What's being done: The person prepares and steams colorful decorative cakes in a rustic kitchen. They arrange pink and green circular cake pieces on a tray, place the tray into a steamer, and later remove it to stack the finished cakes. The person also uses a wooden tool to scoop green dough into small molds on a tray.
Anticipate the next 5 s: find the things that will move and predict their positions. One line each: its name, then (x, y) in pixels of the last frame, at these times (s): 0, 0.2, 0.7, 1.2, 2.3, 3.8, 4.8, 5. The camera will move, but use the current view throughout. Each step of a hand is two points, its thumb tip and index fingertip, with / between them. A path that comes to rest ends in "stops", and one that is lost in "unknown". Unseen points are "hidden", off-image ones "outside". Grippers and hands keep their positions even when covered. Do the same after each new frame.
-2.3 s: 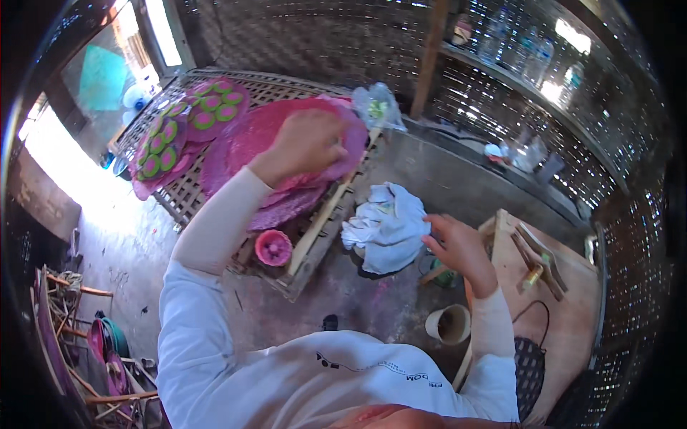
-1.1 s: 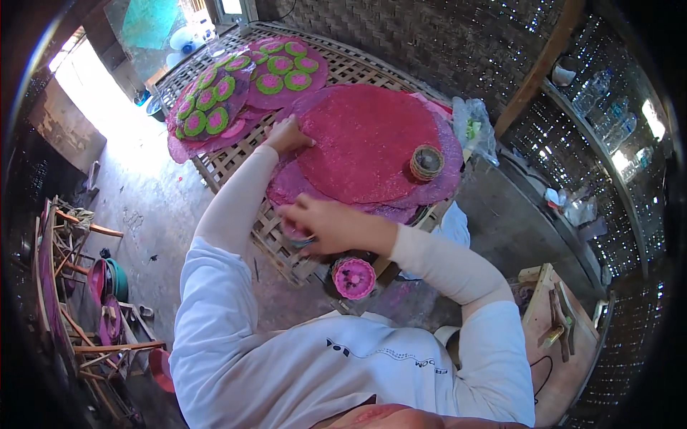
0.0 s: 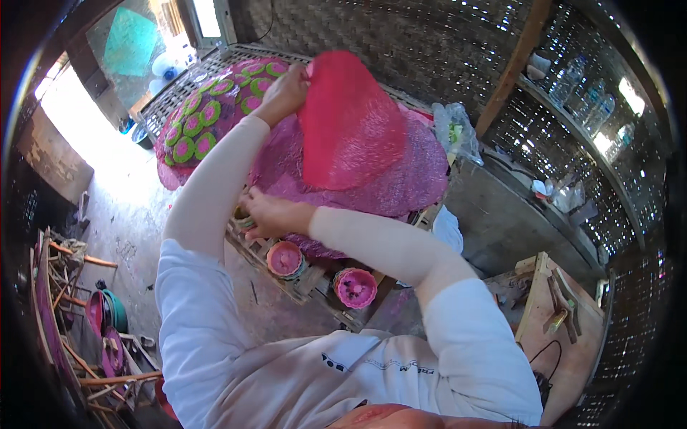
round red mesh sheet: (346, 123) (357, 91) (611, 256) (560, 415) (520, 416) (509, 422) (516, 419) (516, 419)
left hand: (308, 83)/(303, 75) (326, 46)/(320, 36) (657, 191)/(662, 180) (607, 357)/(615, 345) (553, 380)/(571, 368) (529, 380)/(545, 372) (558, 290)/(559, 285) (542, 301)/(537, 301)
right hand: (252, 241)/(238, 197) (255, 230)/(243, 188) (537, 245)/(505, 225) (554, 422)/(559, 418) outside outside outside outside

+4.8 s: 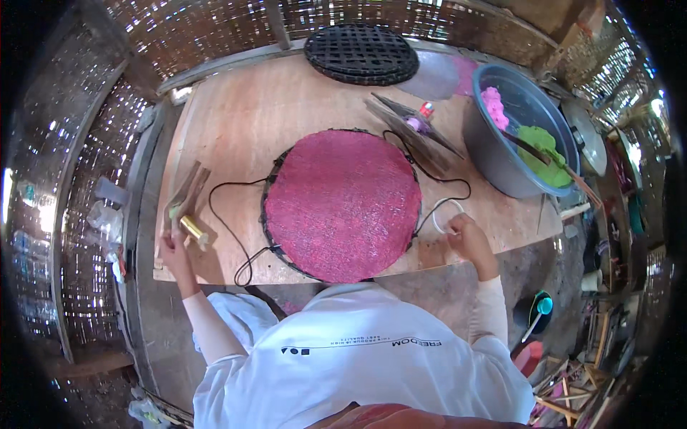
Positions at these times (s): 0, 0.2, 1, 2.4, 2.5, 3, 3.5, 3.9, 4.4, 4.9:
white ring mold: (449, 216) (456, 218) (298, 230) (298, 230) (298, 230) (298, 230) (298, 230) (298, 230) (303, 227) (316, 217)
wooden press barrel with brass nozzle: (191, 214) (181, 219) (154, 227) (275, 221) (277, 222) (291, 213) (279, 232) (309, 196) (213, 221) (192, 233)
wooden-handled white plunger: (177, 204) (168, 209) (143, 209) (283, 208) (285, 209) (302, 199) (284, 217) (327, 180) (195, 201) (175, 218)
left hand: (176, 231)/(172, 227) (197, 237)/(202, 236) (206, 209)/(201, 202) (208, 176)/(216, 188) (212, 176)/(219, 188) (226, 168)/(230, 185) (216, 183)/(221, 201) (266, 197)/(285, 161) (244, 208)/(229, 191) (229, 215)/(217, 204)
right hand: (450, 232)/(449, 227) (462, 231)/(463, 227) (334, 206)/(329, 194) (322, 212)/(356, 234) (324, 212)/(358, 238) (332, 206)/(381, 215) (319, 222)/(369, 233) (337, 199)/(373, 218) (321, 248)/(303, 204) (326, 244)/(319, 186)

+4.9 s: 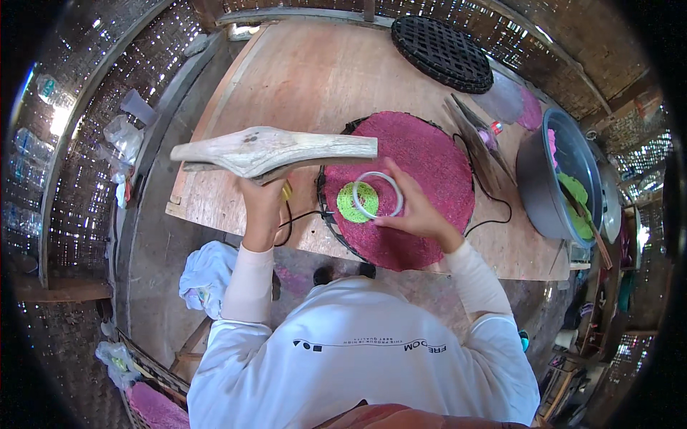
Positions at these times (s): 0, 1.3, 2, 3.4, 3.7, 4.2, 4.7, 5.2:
white ring mold: (378, 195) hidden hidden hidden (391, 231) stops
wooden press barrel with brass nozzle: (274, 175) (438, 247) (596, 218) (558, 180) (560, 189) (553, 186) (558, 183) (566, 157)
wooden-handled white plunger: (261, 149) (558, 328) (602, 148) (559, 110) (558, 113) (559, 121) (569, 133) (574, 124)
wooden spatula with green dough: (599, 241) (599, 241) hidden (597, 185) (593, 178) (589, 196) (590, 224) (594, 190)
lump of green dough: (575, 204) (575, 204) (575, 204) (559, 215) (557, 215) (564, 217) (572, 208) (581, 216)
left hand: (288, 167)/(276, 151) (428, 275)/(443, 249) (608, 195)/(598, 150) (566, 144)/(553, 120) (567, 153)/(559, 130) (561, 147)/(553, 129) (570, 154)/(555, 133) (574, 159)/(568, 138)
right hand: (378, 225)/(389, 165) (563, 320)/(580, 322) (585, 206)/(590, 197) (583, 181)/(582, 182) (577, 180)/(577, 180) (572, 204)/(574, 203) (572, 231)/(567, 227) (614, 216)/(607, 205)

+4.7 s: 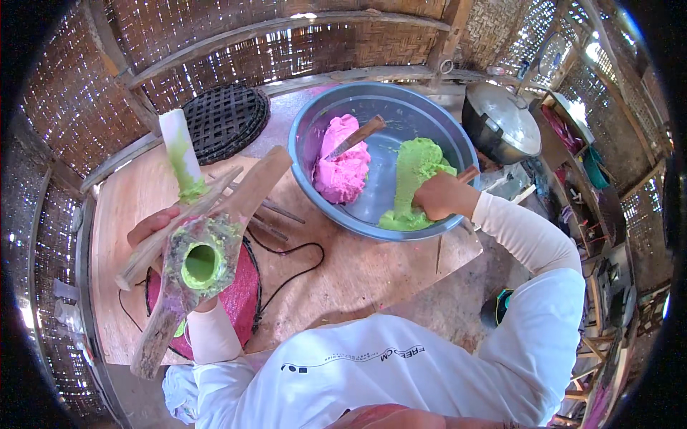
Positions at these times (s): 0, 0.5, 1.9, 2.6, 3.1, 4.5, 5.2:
wooden press barrel with brass nozzle: (201, 264) (252, 189) (195, 196) (110, 374) (130, 328) (166, 342) (184, 339)
wooden-handled white plunger: (190, 188) (232, 143) (168, 178) (145, 350) (185, 294) (158, 321) (179, 322)
wooden spatula with green dough: (464, 177) (380, 165) (300, 226) (208, 252) (196, 256) stops
left hand: (178, 229)/(162, 218) (272, 178)/(239, 165) (213, 188)/(165, 174) (111, 371)/(114, 360) (144, 322)/(129, 313) (105, 336)/(101, 316) (126, 325)/(131, 327)
right hand: (432, 209)/(426, 207) (427, 182)/(407, 172) (343, 250)/(329, 232) (183, 287)/(180, 291) (180, 288)/(174, 274) (184, 300)/(209, 316) (198, 305)/(233, 318)

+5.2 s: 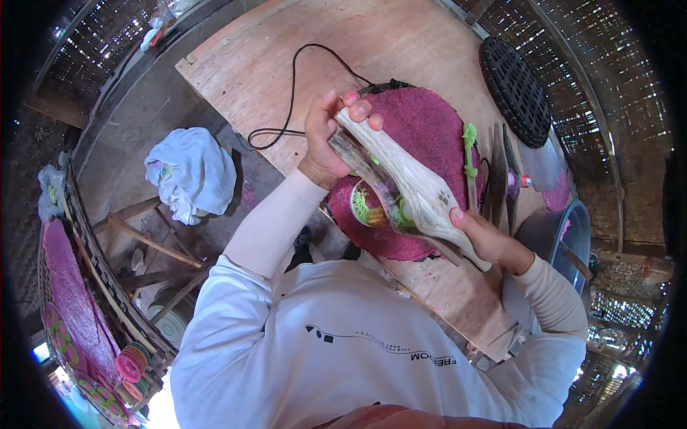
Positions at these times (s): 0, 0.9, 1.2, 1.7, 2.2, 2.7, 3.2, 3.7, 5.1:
white ring mold: (371, 203) (371, 203) (371, 203) (375, 201) (381, 201) (417, 222) stops
wooden press barrel with brass nozzle: (392, 204) (379, 199) (417, 180) (323, 159) (302, 157) (401, 185) (447, 220) (423, 211) (441, 186)
wooden-handled white plunger: (419, 191) (407, 190) (449, 171) (321, 105) (298, 107) (446, 167) (473, 210) (447, 207) (471, 194)
left hand: (331, 90)/(342, 104) (314, 85)/(320, 107) (371, 130)/(409, 93) (355, 159)/(333, 119) (321, 159)/(310, 131) (440, 205)/(439, 152) (390, 79)/(435, 92) (390, 99)/(387, 124) (456, 215)/(465, 165)
right hand: (451, 207)/(434, 240) (433, 210)/(440, 236) (471, 213)/(455, 229) (375, 231)/(382, 179) (383, 227)/(398, 171) (500, 239)/(469, 201) (490, 235)/(461, 256) (464, 229)/(458, 251) (494, 226)/(476, 248)

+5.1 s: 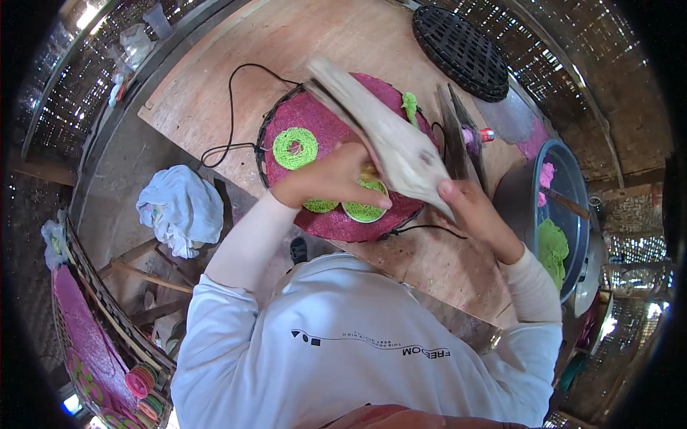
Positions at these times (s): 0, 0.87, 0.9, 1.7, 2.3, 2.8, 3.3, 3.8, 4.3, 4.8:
white ring mold: (365, 199) (349, 154) (346, 154) (365, 152) (365, 152) (365, 152) hidden hidden hidden hidden
wooden press barrel with brass nozzle: (370, 156) (225, 179) (224, 182) (361, 186) (324, 212) (330, 210) (274, 128) (269, 128) (268, 137) (270, 137)
wooden-handled white plunger: (406, 156) (235, 147) (236, 148) (440, 189) (545, 206) (528, 185) (399, 115) (401, 127) (401, 135) (403, 135)
left hand: (390, 179)/(393, 129) (268, 155)/(237, 130) (268, 156)/(235, 133) (375, 215)/(391, 172) (347, 224)/(366, 167) (347, 217)/(359, 164) (297, 117)/(309, 96) (295, 112)/(302, 105) (293, 118)/(301, 110) (301, 124)/(304, 118)
right hand: (440, 181)/(434, 212) (353, 176)/(357, 118) (354, 167)/(361, 114) (429, 116)/(441, 62) (615, 198)/(630, 185) (592, 189)/(603, 187) (441, 135)/(433, 129) (454, 169)/(454, 144) (461, 174)/(458, 157) (457, 176)/(459, 150)

